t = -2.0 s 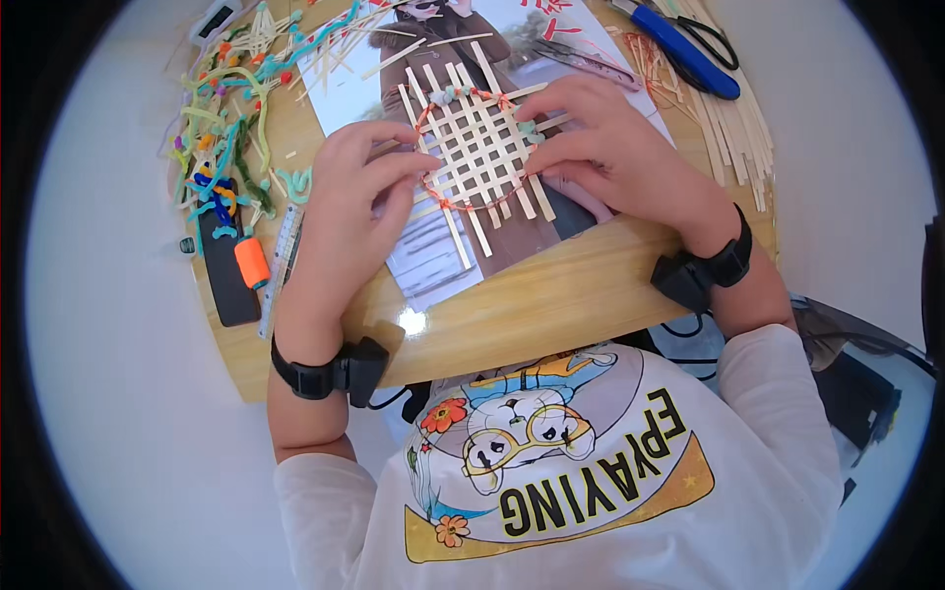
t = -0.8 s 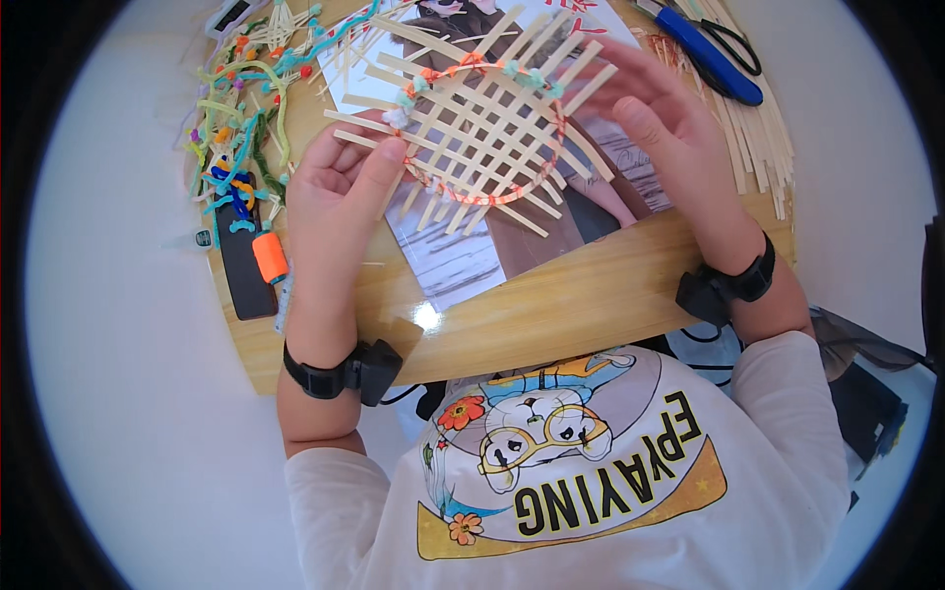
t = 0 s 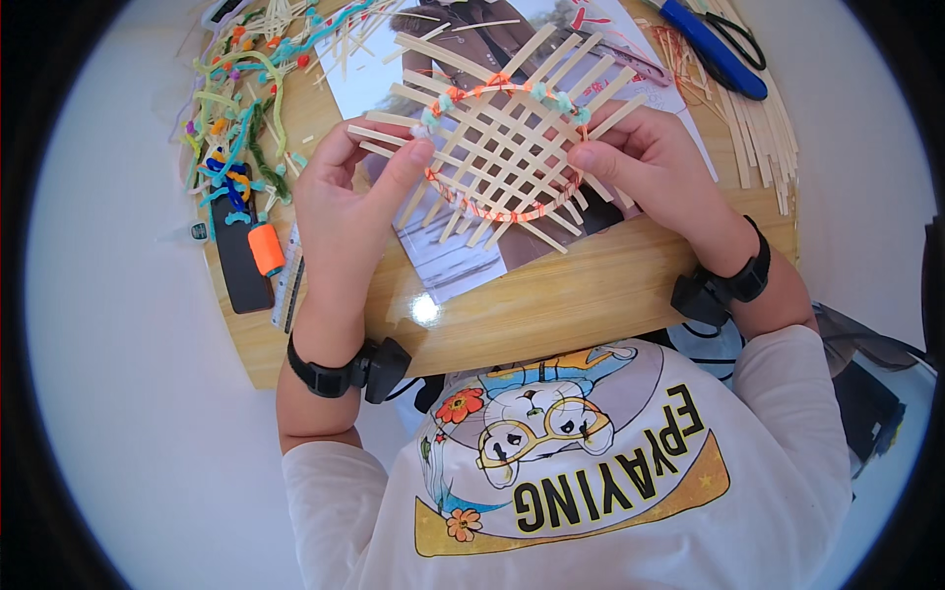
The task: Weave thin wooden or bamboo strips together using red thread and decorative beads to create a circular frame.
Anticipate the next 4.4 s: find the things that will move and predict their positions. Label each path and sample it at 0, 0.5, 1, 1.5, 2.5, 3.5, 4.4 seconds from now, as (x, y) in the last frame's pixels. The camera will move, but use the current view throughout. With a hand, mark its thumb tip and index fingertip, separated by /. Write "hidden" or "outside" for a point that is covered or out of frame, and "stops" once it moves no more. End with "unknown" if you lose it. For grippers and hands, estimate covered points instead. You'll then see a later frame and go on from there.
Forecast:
woven bamboo lattice with beaded circular frame: (503, 152) (504, 159) (503, 163) (502, 152) (510, 120) (507, 129) (508, 110)
left hand: (421, 146)/(407, 130) (423, 159)/(414, 138) (415, 166)/(413, 144) (415, 153)/(408, 128) (470, 193)/(477, 161) (466, 191)/(463, 184) (477, 194)/(476, 146)
right hand: (574, 156)/(557, 151) (579, 161)/(555, 154) (579, 159)/(565, 166) (572, 153)/(551, 149) (577, 126)/(538, 125) (577, 133)/(536, 153) (565, 166)/(540, 156)

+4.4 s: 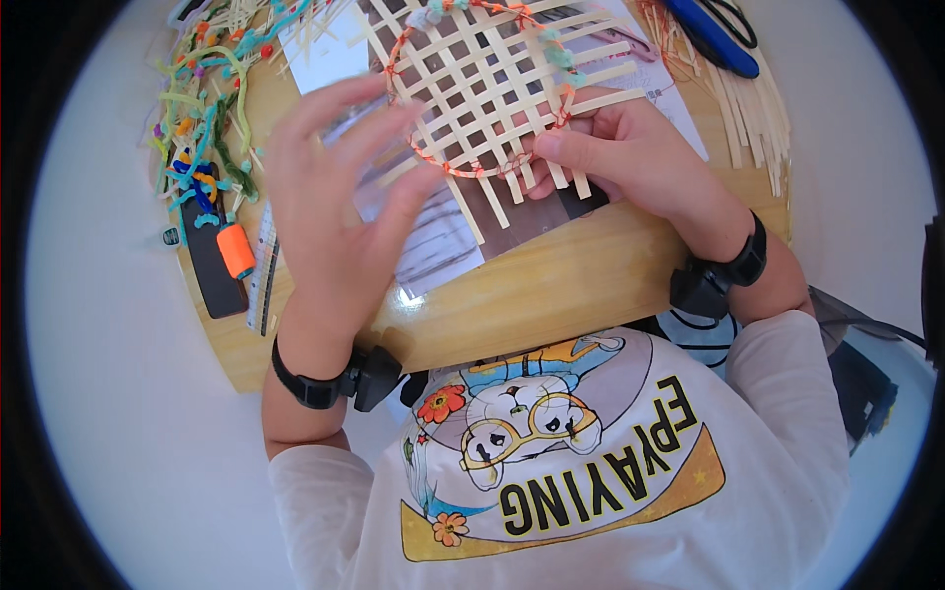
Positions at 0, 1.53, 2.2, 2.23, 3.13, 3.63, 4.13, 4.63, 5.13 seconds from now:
woven bamboo lattice with beaded circular frame: (480, 88) (480, 115) (476, 115) (476, 115) (452, 142) (451, 133) (451, 133) (454, 133) (443, 142)
left hand: (447, 180)/(443, 128) (393, 139)/(391, 124) (389, 139)/(387, 126) (389, 139)/(387, 126) (349, 107)/(339, 113) (309, 82)/(299, 122) (310, 78)/(302, 114) (397, 109)/(374, 100) (387, 108)/(370, 103)
right hand: (543, 145)/(516, 136) (568, 97)/(539, 73) (565, 101)/(538, 77) (565, 101)/(538, 77) (556, 90)/(547, 90) (563, 76)/(612, 85) stops

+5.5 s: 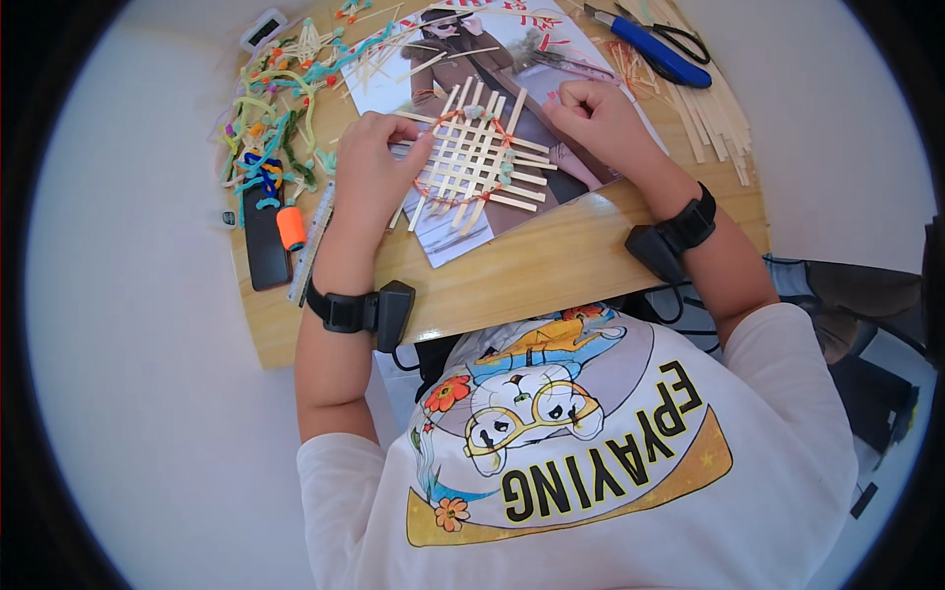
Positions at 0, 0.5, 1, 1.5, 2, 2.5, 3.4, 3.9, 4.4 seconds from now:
woven bamboo lattice with beaded circular frame: (462, 156) (461, 157) (461, 158) (463, 152) (483, 133) (485, 133) (486, 113) (500, 146) (497, 155)
left hand: (426, 140)/(410, 133) (420, 144)/(406, 141) (420, 145)/(403, 142) (420, 137)/(407, 138) (428, 124)/(404, 99) (421, 137)/(422, 141) (420, 129)/(427, 131) stops
right hand: (545, 110)/(591, 120) (551, 120)/(595, 127) (549, 120)/(596, 130) (549, 110)/(556, 122) (536, 140)/(522, 137) (540, 140)/(532, 135) (546, 130)/(533, 130) (553, 113)/(538, 105) (544, 127)/(529, 109)

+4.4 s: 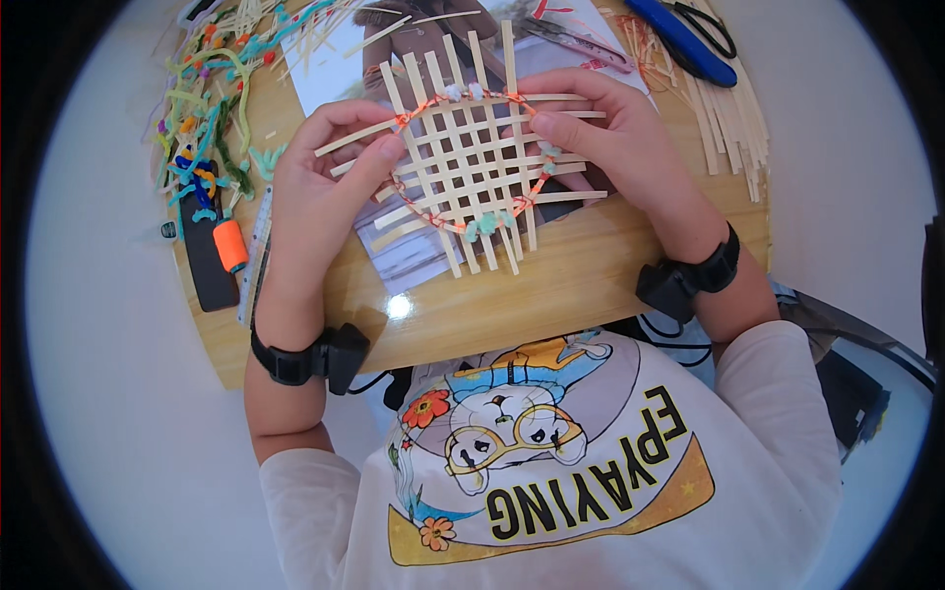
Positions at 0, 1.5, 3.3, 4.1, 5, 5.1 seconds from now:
woven bamboo lattice with beaded circular frame: (471, 159) (485, 179) (484, 187) stops
left hand: (396, 142)/(384, 116) (402, 172)/(408, 125) (385, 182)/(403, 150) (395, 201)/(408, 149) (396, 201)/(406, 159) (393, 202)/(404, 159)
right hand: (536, 123)/(516, 94) (554, 139)/(543, 119) (553, 142)/(548, 122) (553, 142)/(546, 122) (545, 144)/(537, 129) (546, 145)/(538, 128)

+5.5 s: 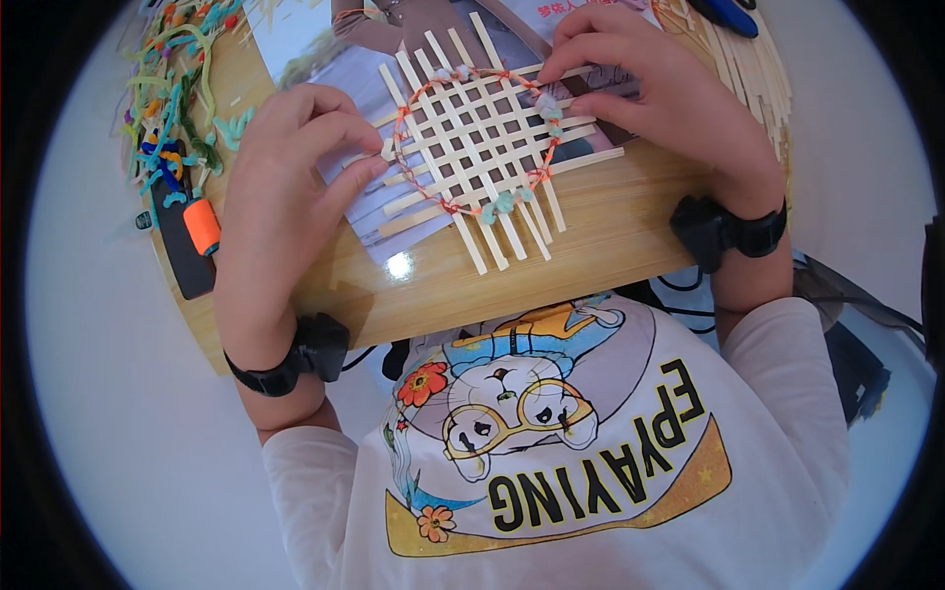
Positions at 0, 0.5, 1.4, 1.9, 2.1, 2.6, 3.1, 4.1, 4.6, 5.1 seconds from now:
woven bamboo lattice with beaded circular frame: (477, 142) (478, 142) (475, 143) (472, 139) (472, 136) (471, 138) (469, 140) (461, 106) (463, 107) (466, 98)
left hand: (359, 165)/(364, 130) (374, 179)/(381, 131) (373, 189)/(388, 124) (381, 182)/(392, 141) (379, 182)/(394, 139) (370, 179)/(395, 140) (372, 190)/(356, 153) (367, 145)/(349, 110) (379, 153)/(364, 117) (374, 142)/(356, 116)
right hand: (583, 110)/(560, 78) (567, 106)/(545, 80) (588, 114)/(550, 86) (573, 116)/(539, 77) (572, 115)/(537, 76) (569, 111)/(534, 78) (569, 112)/(535, 74) (564, 84)/(546, 50) (567, 88)/(561, 58) (566, 55)/(559, 28)

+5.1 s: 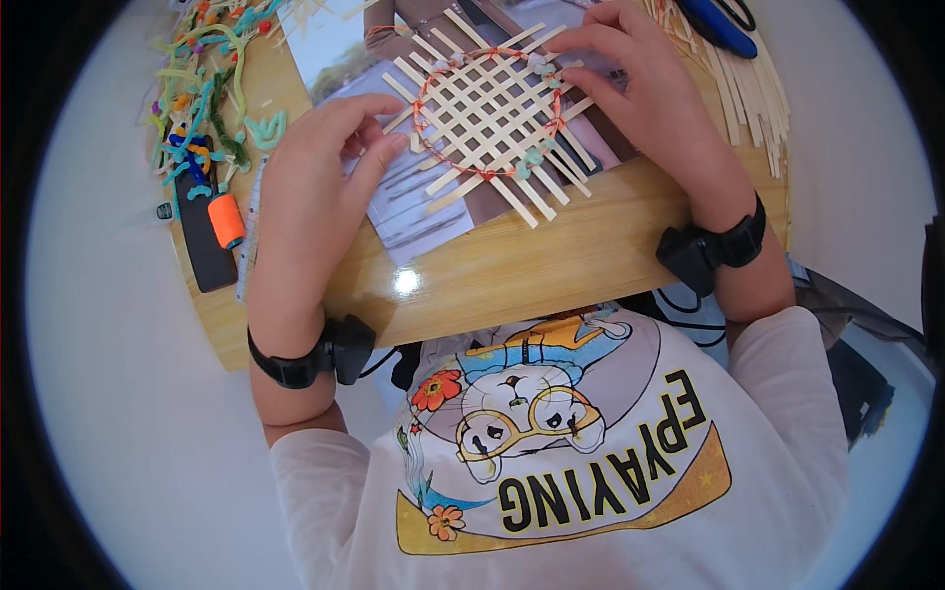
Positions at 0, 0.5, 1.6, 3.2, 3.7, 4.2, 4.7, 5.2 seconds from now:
woven bamboo lattice with beaded circular frame: (487, 114) (490, 120) (459, 82) (450, 81) (453, 77) (453, 86) (463, 95) (459, 94)
left hand: (401, 150)/(385, 124) (424, 158)/(411, 138) (433, 169)/(420, 146) (427, 140)/(429, 114) (416, 133)/(391, 83) (366, 91)/(352, 75) (375, 100)/(365, 85) (361, 96)/(368, 77)
right hand: (579, 77)/(573, 52) (507, 190)/(502, 162) (519, 123)/(507, 118) (525, 94)/(515, 86) (534, 94)/(524, 89) (527, 102)/(514, 91) (564, 56)/(552, 38) (555, 64)/(542, 22)

